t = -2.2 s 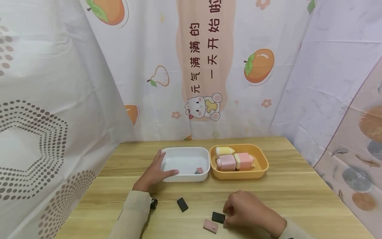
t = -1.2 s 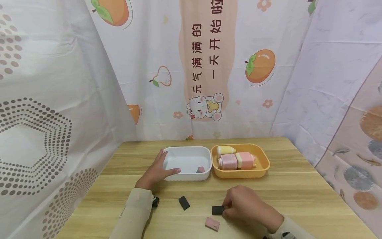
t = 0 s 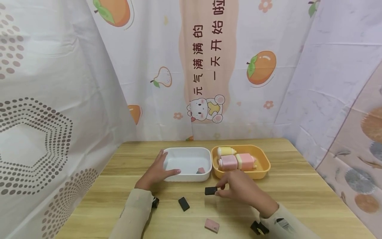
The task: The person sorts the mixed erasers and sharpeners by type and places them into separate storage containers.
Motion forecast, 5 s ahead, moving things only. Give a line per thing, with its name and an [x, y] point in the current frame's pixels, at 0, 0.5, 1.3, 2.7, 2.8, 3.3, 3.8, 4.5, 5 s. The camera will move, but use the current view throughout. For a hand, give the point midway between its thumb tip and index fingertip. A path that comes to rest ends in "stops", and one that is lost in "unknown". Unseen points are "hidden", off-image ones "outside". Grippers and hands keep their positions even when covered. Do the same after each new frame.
black eraser: [211, 191] [208, 177] [202, 162] [201, 158] [201, 159] [202, 161] [203, 165] [205, 169] [205, 169]
right hand: [215, 194] [212, 182] [204, 166] [203, 161] [203, 162] stops

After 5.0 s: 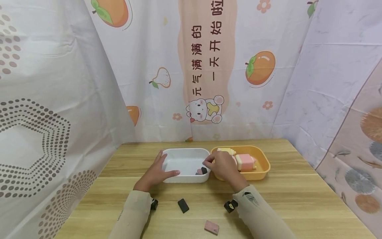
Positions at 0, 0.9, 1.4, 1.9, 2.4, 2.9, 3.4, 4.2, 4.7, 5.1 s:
right hand: [202, 165] [197, 174] [194, 179] [191, 187] [188, 196] [186, 204] [186, 207] stops

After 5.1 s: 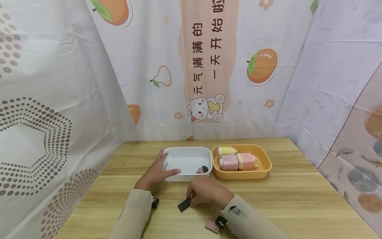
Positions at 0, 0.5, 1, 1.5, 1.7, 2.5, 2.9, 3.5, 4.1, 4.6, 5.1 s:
black eraser: [184, 205] [185, 203] [185, 198] [186, 192] [186, 189] [188, 179] [190, 174] [193, 168] [197, 165] stops
right hand: [187, 206] [188, 204] [188, 199] [189, 193] [189, 190] [191, 181] [192, 177] [196, 170] [199, 168] stops

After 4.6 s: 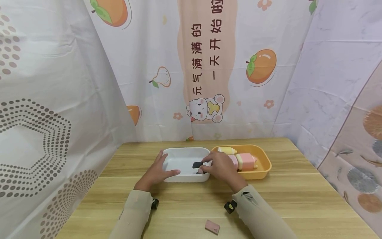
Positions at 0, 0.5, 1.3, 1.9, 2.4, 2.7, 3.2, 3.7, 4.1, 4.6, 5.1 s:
black eraser: [198, 165] [198, 165] [195, 170] [193, 174] stops
pink eraser: [213, 227] [213, 227] [213, 227] [213, 227] [213, 227] [213, 227] [213, 227] [213, 227] [212, 227] [210, 224] [205, 222]
right hand: [199, 167] [199, 167] [200, 166] [200, 166] [202, 171] [204, 178] [208, 186] [215, 208] [216, 224] [214, 225] [209, 222]

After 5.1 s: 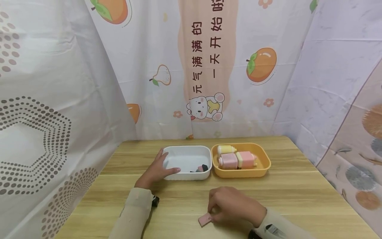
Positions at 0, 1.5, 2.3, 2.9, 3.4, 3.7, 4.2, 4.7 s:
pink eraser: [205, 220] [203, 204] [203, 204] [203, 203] [202, 202] [201, 200] [200, 195] [200, 189]
right hand: [209, 219] [207, 205] [207, 205] [207, 204] [207, 203] [206, 201] [205, 196] [203, 190]

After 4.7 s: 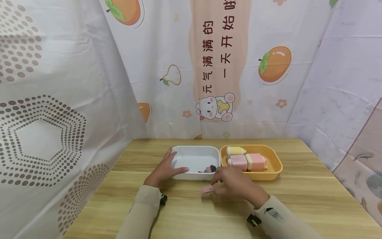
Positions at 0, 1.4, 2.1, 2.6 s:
pink eraser: [208, 189] [205, 169] [205, 161] [205, 161]
right hand: [211, 190] [208, 171] [205, 165] [205, 163]

